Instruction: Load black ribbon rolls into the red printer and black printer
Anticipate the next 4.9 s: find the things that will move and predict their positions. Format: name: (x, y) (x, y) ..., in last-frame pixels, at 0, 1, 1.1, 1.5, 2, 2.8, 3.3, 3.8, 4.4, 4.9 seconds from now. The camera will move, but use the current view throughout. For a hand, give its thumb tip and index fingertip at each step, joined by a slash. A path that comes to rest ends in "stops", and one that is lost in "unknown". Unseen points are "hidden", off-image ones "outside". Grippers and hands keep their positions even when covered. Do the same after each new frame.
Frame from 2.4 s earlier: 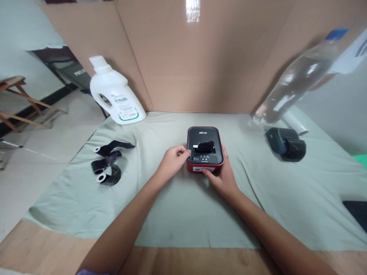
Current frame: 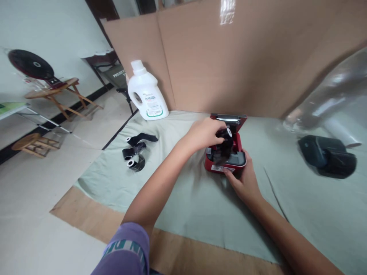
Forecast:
black ribbon roll with white core: (225, 135) (96, 180) (99, 179) (108, 175) stops
black ribbon roll with white core: (135, 163) (135, 163) (135, 163) (135, 163) (135, 163) (195, 154) (216, 140) (230, 123) (221, 146) (221, 146)
left hand: (217, 141)/(222, 140) (108, 177)/(91, 180) unknown
right hand: (223, 168)/(238, 148) (221, 168)/(239, 146) (221, 168)/(239, 146) (221, 168)/(239, 146) (221, 168)/(237, 147) (222, 158)/(218, 145) (218, 142)/(221, 143) (230, 126)/(232, 121) (221, 141)/(221, 140) (221, 140)/(218, 140)

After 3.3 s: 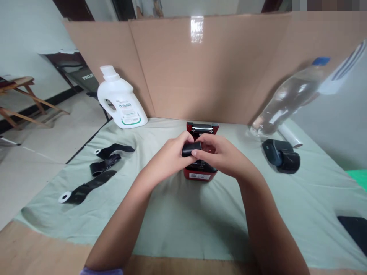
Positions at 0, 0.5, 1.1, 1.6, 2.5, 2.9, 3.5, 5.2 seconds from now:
black ribbon roll with white core: (192, 149) (203, 133) (199, 153) (199, 153) (199, 170) (198, 170) hidden hidden
left hand: (195, 155)/(194, 148) (198, 150)/(195, 135) (190, 183)/(186, 167) (197, 177)/(198, 171) (189, 181)/(200, 175) (189, 173)/(189, 162) (187, 155)/(185, 151) (138, 161)/(137, 155)
right hand: (192, 152)/(196, 152) (202, 136)/(204, 131) (199, 148)/(199, 147) (200, 147)/(197, 146) (215, 145)/(213, 143) (212, 154)/(214, 139) (213, 155)/(214, 141) (218, 155)/(213, 147)

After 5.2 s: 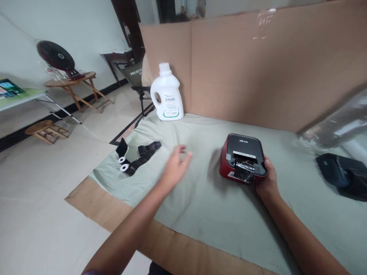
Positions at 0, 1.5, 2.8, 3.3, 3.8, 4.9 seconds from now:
red printer with black lid: (243, 157) (169, 127) stops
small black printer: (343, 175) (343, 175) (298, 164) (240, 164) (240, 168) (241, 168)
left hand: (185, 152)/(181, 147) (155, 123)/(157, 123) (266, 228)/(270, 205) (269, 244)/(275, 230) unknown
right hand: (266, 161)/(257, 152) (178, 140)/(182, 127) (287, 160)/(320, 152) (232, 162)/(253, 149) (235, 160)/(258, 148) (246, 187)/(255, 164)

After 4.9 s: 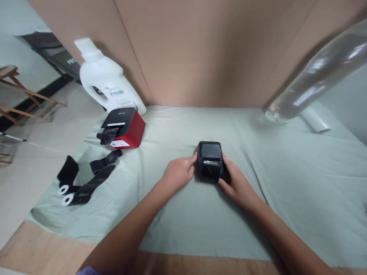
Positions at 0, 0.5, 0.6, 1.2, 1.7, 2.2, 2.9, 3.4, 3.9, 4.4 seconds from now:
black ribbon roll with white core: (73, 199) (73, 199) (73, 199) (73, 199) (73, 199) (73, 199) (73, 199) (73, 199) (71, 198) (66, 191)
black ribbon roll with white core: hidden hidden hidden (209, 164) (209, 164) (215, 156) (154, 172) (93, 192) (98, 201) (98, 201)
left hand: (190, 166)/(197, 154) (190, 166)/(198, 154) (191, 164)/(197, 151) (192, 165)/(197, 143) (199, 151)/(203, 136) (210, 155)/(210, 153) (161, 165)/(160, 160) (107, 190)/(100, 189) (76, 206)/(60, 202) (80, 194)/(77, 181)
right hand: (218, 178)/(222, 154) (215, 179)/(220, 153) (215, 179)/(219, 154) (204, 175)/(218, 148) (206, 175)/(217, 149) (207, 175)/(219, 149) (206, 176)/(218, 150) (206, 174)/(219, 150) (206, 175)/(218, 150) (212, 177)/(218, 151)

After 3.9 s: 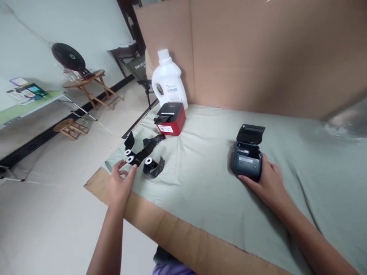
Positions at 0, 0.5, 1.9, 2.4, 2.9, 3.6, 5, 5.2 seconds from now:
black ribbon roll with white core: (132, 160) (140, 149) (250, 149) (249, 149) (247, 149) (245, 152) (246, 169) (249, 170)
left hand: (135, 165)/(125, 161) (150, 152)/(146, 145) (260, 173)/(261, 193) (262, 173)/(254, 188) (260, 168)/(258, 184) (258, 169)/(257, 183) (249, 182)/(250, 194) (248, 173)/(242, 190)
right hand: (239, 173)/(257, 153) (247, 176)/(258, 153) (258, 148)/(252, 145) (259, 149)/(253, 149) (255, 150)/(250, 148) (248, 149)/(240, 146) (254, 155)/(249, 145) (253, 155)/(248, 144)

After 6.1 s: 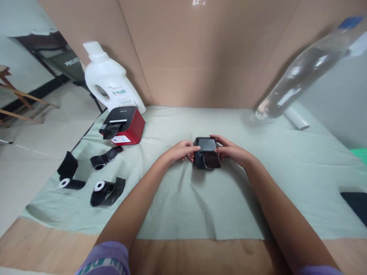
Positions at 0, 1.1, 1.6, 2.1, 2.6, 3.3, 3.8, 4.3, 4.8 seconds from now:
red printer with black lid: (123, 125) (123, 125) (123, 125) (123, 125) (123, 125) (123, 124) (152, 122) (215, 148) (210, 152)
small black printer: (205, 152) (206, 152) (269, 146) (290, 133) (284, 134) stops
left hand: (202, 148)/(193, 152) (203, 151)/(194, 154) (233, 148)/(233, 145) unknown
right hand: (215, 151)/(209, 137) (197, 164)/(212, 148) (260, 157)/(272, 148) (278, 139)/(289, 134) (273, 132)/(311, 115) (122, 142)/(139, 120) (149, 143)/(163, 114) (212, 169)/(221, 147) unknown

